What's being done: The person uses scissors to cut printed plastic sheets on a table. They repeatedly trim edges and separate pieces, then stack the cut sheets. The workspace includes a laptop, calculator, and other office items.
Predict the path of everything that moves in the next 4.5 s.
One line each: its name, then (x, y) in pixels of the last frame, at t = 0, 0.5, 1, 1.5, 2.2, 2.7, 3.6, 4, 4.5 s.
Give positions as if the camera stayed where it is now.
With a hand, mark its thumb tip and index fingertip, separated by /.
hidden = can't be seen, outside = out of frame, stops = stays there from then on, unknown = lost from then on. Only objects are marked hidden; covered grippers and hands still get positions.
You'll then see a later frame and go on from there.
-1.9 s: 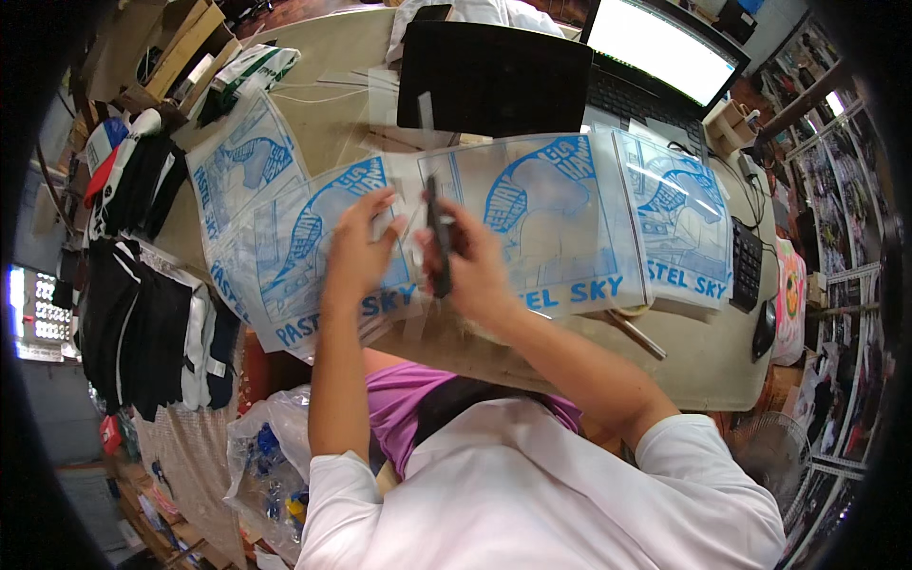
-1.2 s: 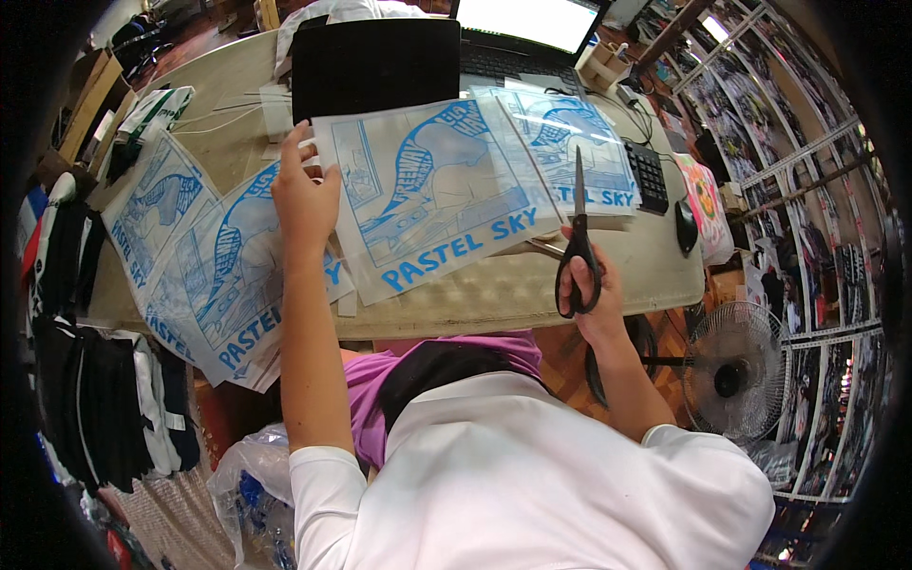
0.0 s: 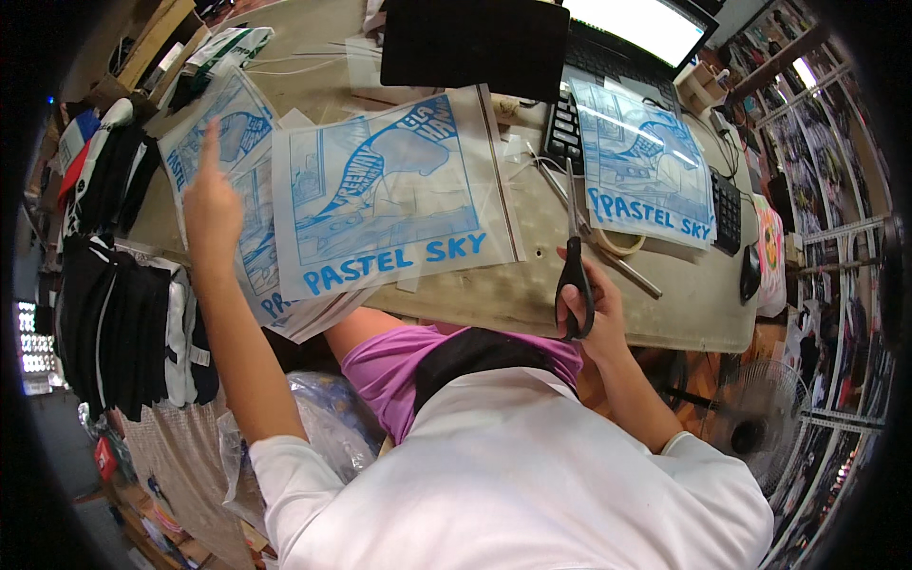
black-handled scissors: (574, 252) (563, 318) (518, 321) (509, 316) (506, 316) (508, 314) (506, 294) (499, 252) (496, 204)
blue-printed PASTEL SKY plastic sheet: (390, 192) (394, 192) (395, 202) (399, 201) (397, 200) (394, 200) (396, 216) (393, 216) (395, 224)
left hand: (242, 175)/(234, 127) (463, 260)/(467, 234) (473, 272)/(484, 251) (480, 279)/(484, 274) (481, 279)/(484, 276) (482, 278)/(484, 280) (487, 295)/(486, 302) (485, 298)/(484, 306) (494, 319)/(487, 334)
right hand: (561, 288)/(560, 252) (562, 365)/(555, 317) (524, 347)/(503, 328) (511, 349)/(499, 324) (501, 347)/(494, 322) (503, 344)/(498, 321) (498, 324)/(499, 303) (491, 275)/(491, 266) (482, 223)/(488, 212)

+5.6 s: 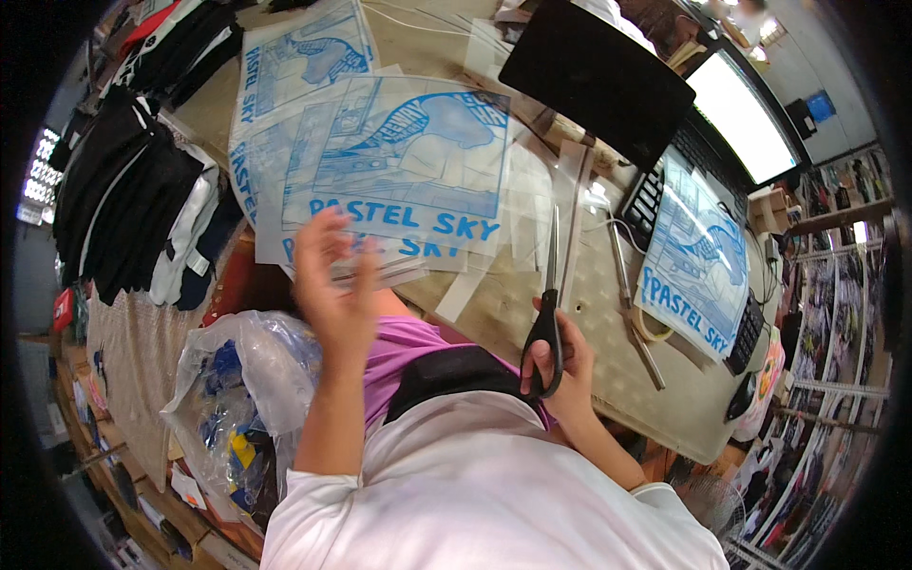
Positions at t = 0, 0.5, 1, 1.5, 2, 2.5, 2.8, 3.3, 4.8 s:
black-handled scissors: (550, 304) (567, 301) (562, 297) (540, 309) (555, 333) (527, 357) (520, 343) stops
blue-printed PASTEL SKY plastic sheet: (406, 161) (411, 159) (381, 146) (418, 204) (426, 202) stops
left hand: (371, 242)/(331, 212) (486, 166)/(475, 139) (440, 113)/(429, 108) (399, 290)/(444, 249) (476, 302)/(485, 267) (486, 290)/(487, 267) (492, 301)/(499, 284) (494, 303)/(503, 297) (498, 298)/(500, 293)
right hand: (529, 344)/(537, 302) (545, 342)/(552, 297) (540, 334)/(549, 293) (525, 346)/(529, 310) (546, 370)/(542, 335) (527, 391)/(512, 362) (516, 374)/(508, 345) (513, 367)/(506, 343) (504, 373)/(508, 347)

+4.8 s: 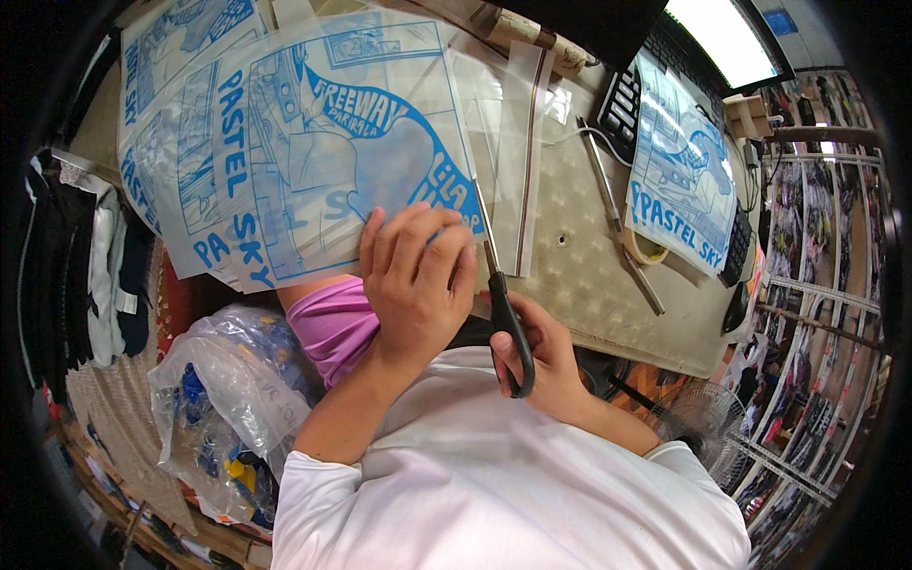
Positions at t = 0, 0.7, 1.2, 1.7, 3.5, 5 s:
black-handled scissors: (499, 288) (496, 258) (495, 218) (485, 175) (489, 94) (526, 319)
blue-printed PASTEL SKY plastic sheet: (346, 150) (349, 152) (349, 154) (344, 154) (343, 133) (312, 172)
left hand: (463, 245)/(465, 239) (464, 247)/(471, 237) (472, 251)/(473, 242) (470, 255)/(472, 246) (356, 269)/(338, 228) (445, 245)/(447, 209)
right hand: (489, 337)/(485, 298) (487, 298)/(484, 268) (480, 253)/(478, 231) (473, 205)/(476, 192) (470, 107)/(471, 112) (553, 366)/(508, 331)

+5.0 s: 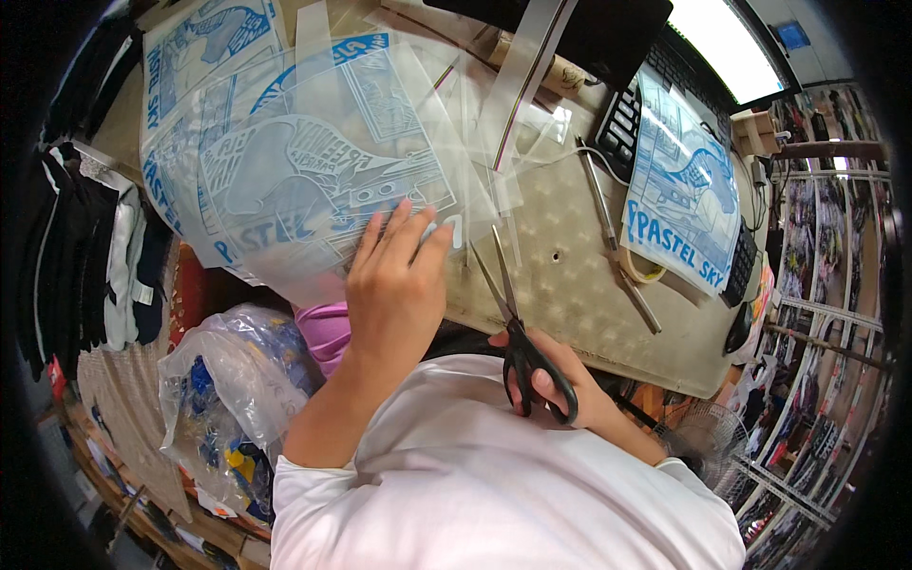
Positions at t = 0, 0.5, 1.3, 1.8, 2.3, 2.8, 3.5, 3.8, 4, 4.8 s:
black-handled scissors: (516, 331) (526, 335) (497, 307) (497, 306) (501, 294) (504, 269) (507, 245) (505, 223) (503, 209) (493, 139)
blue-printed PASTEL SKY plastic sheet: (321, 185) (326, 182) (350, 177) (351, 175) (349, 176) (351, 176) (355, 180) (355, 178) stops
left hand: (443, 257)/(445, 224) (448, 249)/(451, 226) (462, 267)/(468, 258) (462, 266)/(470, 259) (463, 266)/(470, 258) (462, 268)/(468, 261) (466, 274)/(470, 265) (468, 273)/(469, 267) (466, 275)/(470, 268) (469, 275)/(468, 275)
right hand: (537, 377)/(500, 342) (535, 381)/(508, 344) (493, 345)/(478, 318) (484, 351)/(479, 321) (486, 339)/(485, 308) (483, 310)/(482, 284) (480, 281)/(485, 261) (479, 253)/(483, 237) (476, 237)/(479, 226) (458, 152)/(468, 158)

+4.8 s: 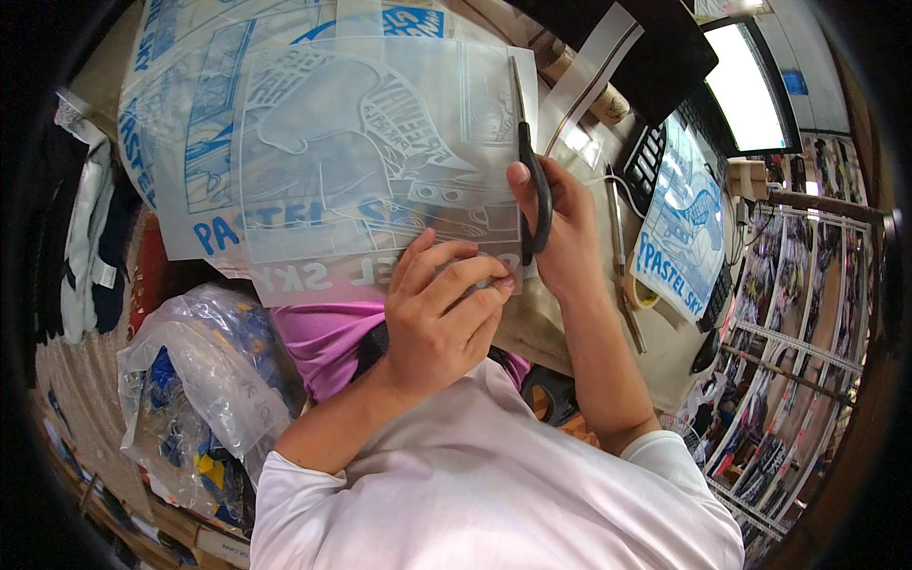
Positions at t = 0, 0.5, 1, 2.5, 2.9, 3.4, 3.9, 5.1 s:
black-handled scissors: (526, 150) (546, 131) (555, 231) (548, 234) (552, 231) (592, 242) (581, 243) (489, 311)
blue-printed PASTEL SKY plastic sheet: (373, 164) (379, 158) (371, 146) (691, 231) stops
blue-printed PASTEL SKY plastic sheet: hidden hidden hidden (313, 126) (313, 126) (298, 124) (61, 148) (335, 167)
left hand: (497, 292)/(499, 293) (490, 289)/(502, 285) (498, 295)/(508, 293) (205, 133)/(206, 103) (480, 216)/(469, 171) (203, 217)/(149, 194) unknown
right hand: (510, 163)/(505, 167) (537, 157)/(532, 152) (570, 287)/(585, 247) (700, 281)/(724, 274) (573, 300)/(589, 274) (591, 301)/(614, 294) (577, 304)/(600, 280) (503, 373)/(479, 323)

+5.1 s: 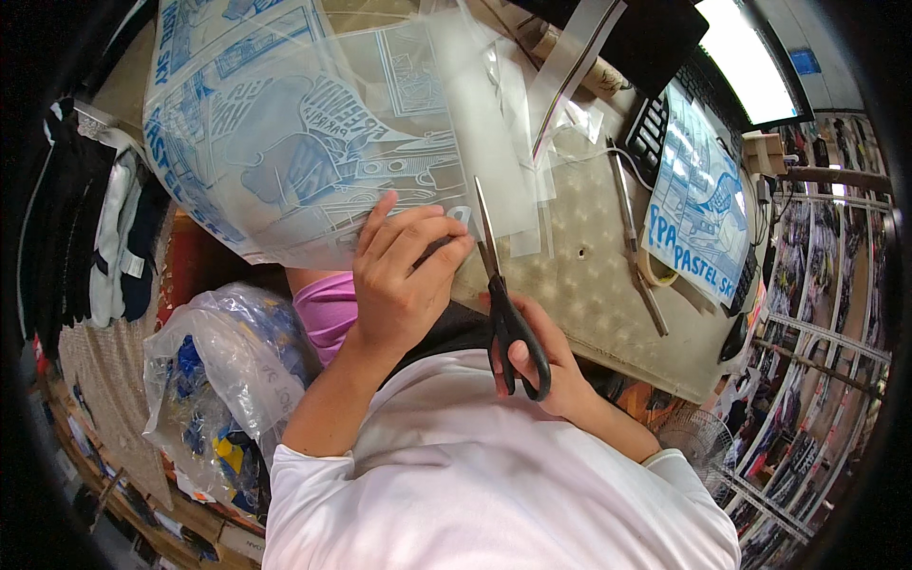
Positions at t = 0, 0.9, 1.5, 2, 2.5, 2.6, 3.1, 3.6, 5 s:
black-handled scissors: (499, 291) (490, 300) (432, 287) (452, 293) (493, 289) (495, 289) (500, 275) (502, 264) (498, 127)
blue-printed PASTEL SKY plastic sheet: (335, 150) (374, 138) (424, 120) (407, 128) (352, 132) (354, 133) (350, 137) stops
left hand: (452, 246)/(463, 245) (451, 251)/(462, 247) (409, 240)/(428, 225) (432, 240)/(448, 230) (451, 243)/(464, 236) (454, 243)/(465, 237) (460, 249)/(465, 248) (462, 253)/(469, 248) (464, 259)/(466, 260)
right hand: (505, 345)/(486, 301) (481, 349)/(481, 305) (454, 352)/(463, 299) (464, 344)/(468, 296) (483, 337)/(481, 296) (483, 338)/(483, 297) (487, 322)/(486, 285) (484, 309)/(487, 272) (467, 131)/(476, 131)

